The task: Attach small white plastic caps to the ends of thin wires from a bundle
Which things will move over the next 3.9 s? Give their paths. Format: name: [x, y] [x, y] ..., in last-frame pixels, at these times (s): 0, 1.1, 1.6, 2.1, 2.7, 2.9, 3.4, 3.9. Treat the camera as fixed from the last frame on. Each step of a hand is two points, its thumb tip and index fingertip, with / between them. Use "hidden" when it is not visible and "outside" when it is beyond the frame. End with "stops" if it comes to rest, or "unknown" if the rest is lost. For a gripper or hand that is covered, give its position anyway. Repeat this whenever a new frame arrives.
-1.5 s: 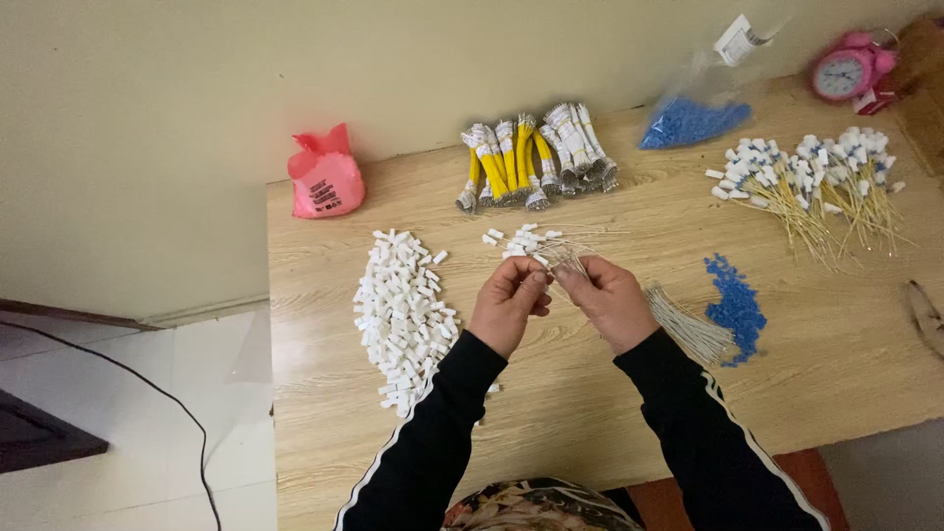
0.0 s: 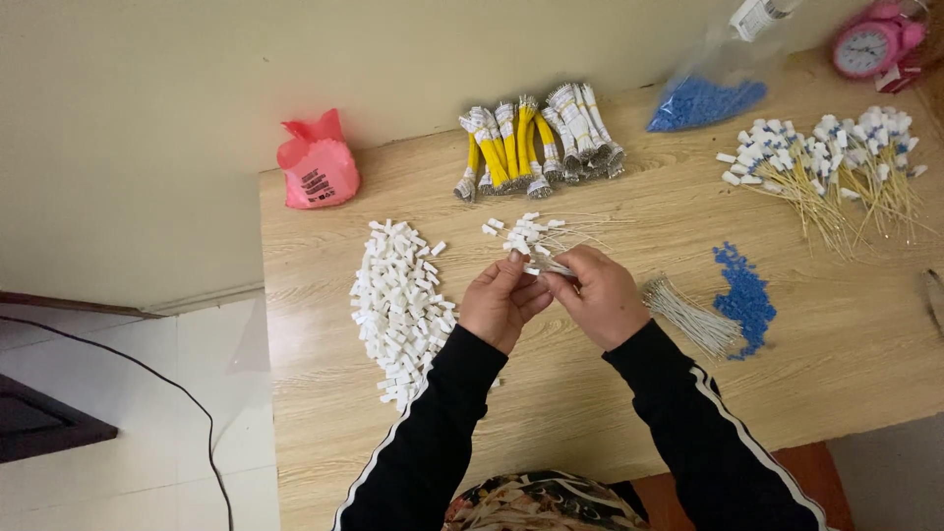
bunch of thin white wires: [555, 265] [612, 222] [583, 238] [569, 261] [572, 275] [570, 275] [562, 272] [559, 265]
small white plastic cap: hidden hidden hidden [536, 252] [532, 273] [530, 270] [536, 272] [536, 265]
left hand: [517, 254]/[528, 264] [489, 237]/[473, 224] [482, 246]/[479, 233] [533, 265]/[536, 260] [520, 271]/[526, 256] [522, 271]/[525, 252] [526, 272]/[528, 254] [526, 263]/[526, 249]
right hand: [548, 275]/[550, 270] [613, 223]/[610, 232] [564, 246]/[563, 246] [555, 269]/[556, 263] [558, 287]/[562, 275] [555, 283]/[561, 276] [553, 280]/[552, 273] [553, 270]/[553, 264]

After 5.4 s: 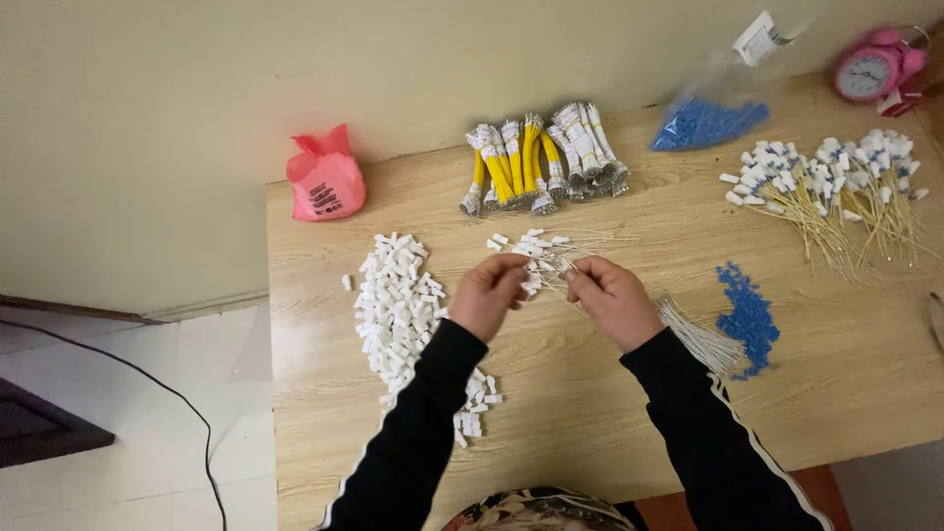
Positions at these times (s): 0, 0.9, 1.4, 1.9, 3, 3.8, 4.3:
bunch of thin white wires: [569, 270] [580, 289] [574, 289] [571, 289] [571, 284] [558, 268] [644, 234]
left hand: [522, 272]/[527, 262] [548, 286]/[550, 282] [522, 271]/[527, 271] [530, 278]/[531, 269] [526, 274]/[528, 264] [529, 268]/[525, 263] [415, 246]/[411, 231]
right hand: [573, 272]/[567, 283] [570, 292]/[570, 287] [562, 293]/[566, 293] [559, 291]/[563, 289] [560, 288]/[564, 285] [555, 277]/[555, 276] [637, 237]/[630, 242]

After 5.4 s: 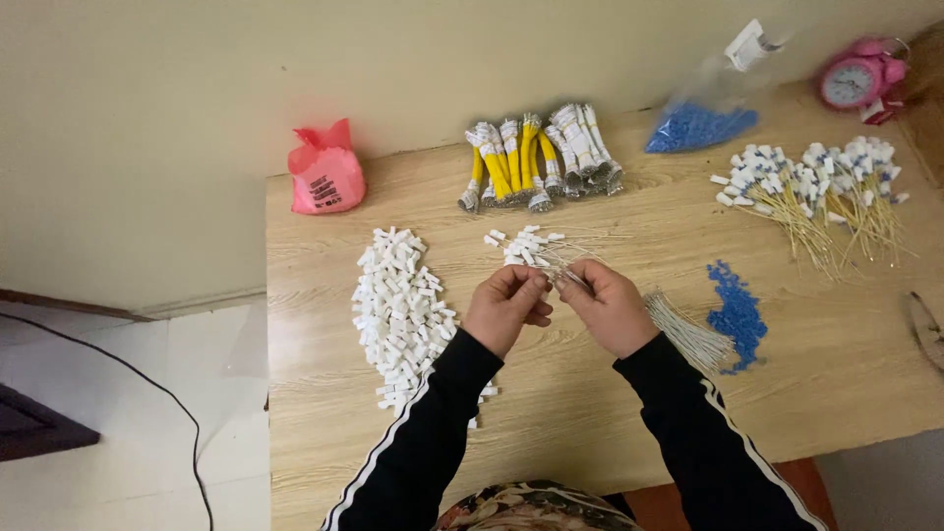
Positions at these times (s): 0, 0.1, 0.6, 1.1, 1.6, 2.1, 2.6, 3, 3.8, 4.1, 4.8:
bunch of thin white wires: [575, 279] [577, 285] [581, 288] [580, 283] [573, 284] [564, 278] [553, 274] [556, 247] [588, 267] [582, 261] [561, 282]
left hand: [541, 280]/[543, 278] [541, 282]/[543, 282] [539, 284]/[541, 289] [525, 275]/[532, 268] [516, 266]/[530, 270] [520, 265]/[530, 275] [521, 267]/[522, 279] [432, 284]/[432, 283] [413, 248]/[411, 245] [431, 249]/[427, 242] [536, 282]/[538, 280]
right hand: [561, 282]/[561, 284] [563, 288]/[565, 287] [555, 294]/[559, 281] [563, 287]/[563, 279] [554, 289]/[561, 284] [554, 287]/[557, 280] [545, 284]/[548, 278] [549, 251]/[549, 249] [588, 268]/[586, 266] [576, 263]/[574, 268] [560, 295]/[556, 295]

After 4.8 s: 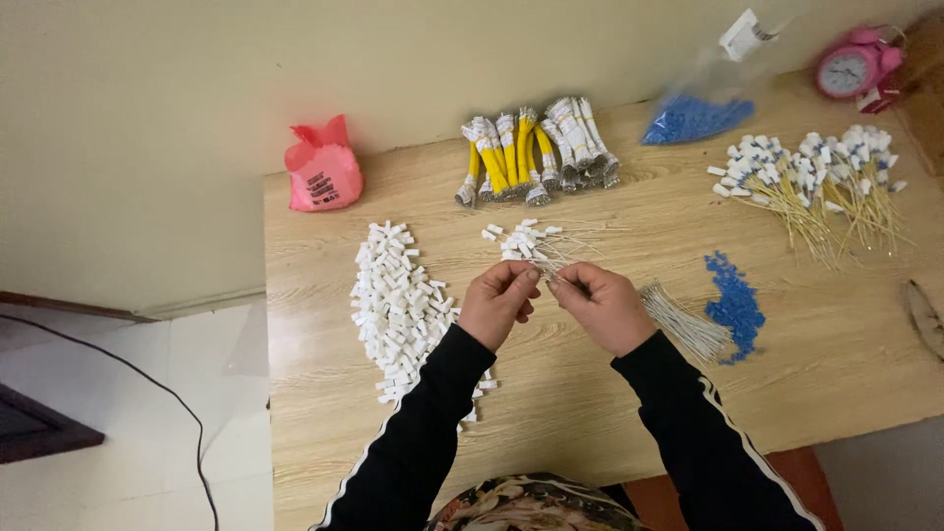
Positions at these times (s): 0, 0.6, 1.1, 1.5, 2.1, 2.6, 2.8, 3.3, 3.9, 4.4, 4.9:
bunch of thin white wires: [559, 274] [569, 283] [558, 276] [568, 278] [574, 274] [579, 277] [581, 274] [573, 284] [568, 282] [570, 268] [616, 266]
left hand: [534, 275]/[536, 273] [535, 275]/[538, 280] [534, 276]/[540, 272] [535, 278]/[539, 278] [516, 266]/[531, 264] [517, 267]/[533, 264] [516, 266]/[532, 265] [523, 274]/[535, 272] [529, 278]/[538, 277] [532, 268]/[538, 265] [454, 285]/[444, 267]
right hand: [559, 287]/[555, 287] [556, 294]/[558, 283] [556, 282]/[551, 290] [551, 288]/[552, 281] [556, 279]/[558, 275] [561, 280]/[564, 273] [560, 280]/[567, 272] [555, 289]/[560, 280] [561, 287]/[563, 281] [569, 267]/[566, 270] [609, 265]/[604, 269]

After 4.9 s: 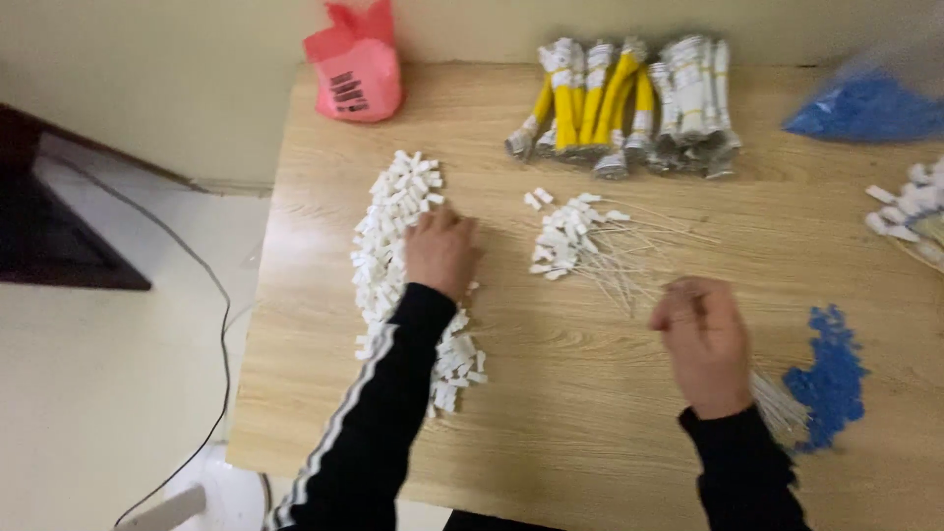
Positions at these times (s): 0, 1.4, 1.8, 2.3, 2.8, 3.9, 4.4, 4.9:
bunch of thin white wires: [684, 295] [627, 297] [621, 291] [615, 294] [619, 295] [661, 261] [622, 286] [626, 291]
small white plastic cap: hidden hidden [576, 288] [579, 288] [579, 287] [542, 293] stops
small white plastic cap: hidden hidden hidden hidden hidden hidden [530, 266] [571, 272]
left hand: [478, 252]/[472, 227] [575, 286]/[586, 275] [566, 297]/[572, 277] [560, 290]/[568, 278] [562, 287]/[574, 280] [502, 264]/[499, 237] [531, 274]/[527, 258] [561, 272]/[571, 251]
right hand: [675, 292]/[667, 293] [604, 291]/[607, 286] [603, 293]/[604, 290] [595, 294]/[599, 288] [606, 297]/[604, 293] [659, 265]/[658, 258] [609, 284]/[609, 276] [607, 288]/[606, 283]

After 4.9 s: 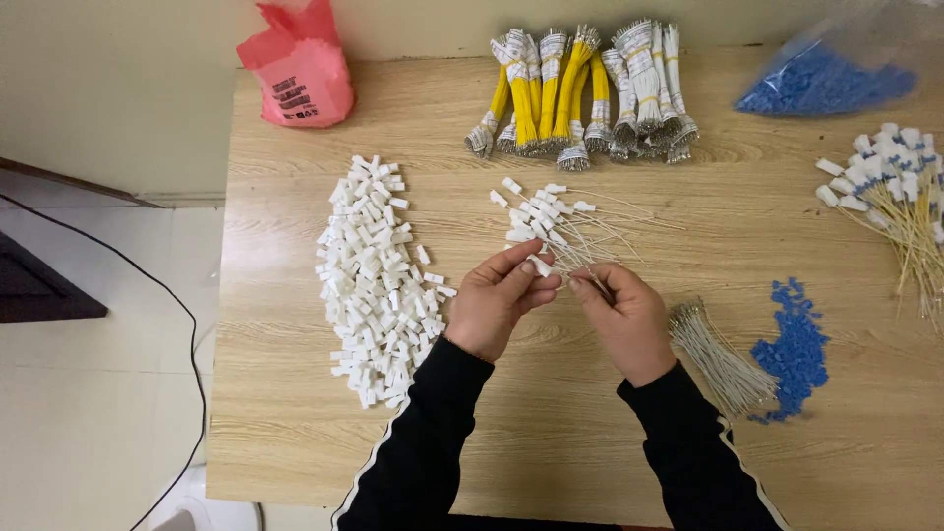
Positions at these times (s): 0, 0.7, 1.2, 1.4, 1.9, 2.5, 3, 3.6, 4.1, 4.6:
bunch of thin white wires: [594, 280] [584, 284] [578, 275] [579, 277] [580, 274] [622, 235] [572, 270] [571, 266] [577, 265] [585, 260]
left hand: [530, 266]/[539, 243] [528, 259]/[534, 261] [534, 269]/[531, 270] [536, 262]/[532, 266] [536, 263]/[533, 269] [459, 251]/[438, 224] [503, 264]/[513, 241] [543, 267]/[549, 259] [532, 262]/[536, 247] [531, 260]/[535, 245]
right hand: [576, 279]/[575, 274] [563, 284]/[568, 280] [557, 279]/[564, 276] [552, 276]/[562, 280] [564, 272]/[567, 278] [611, 237]/[613, 236] [563, 274]/[560, 268] [570, 267]/[568, 264] [569, 269]/[566, 258] [575, 262]/[574, 254]

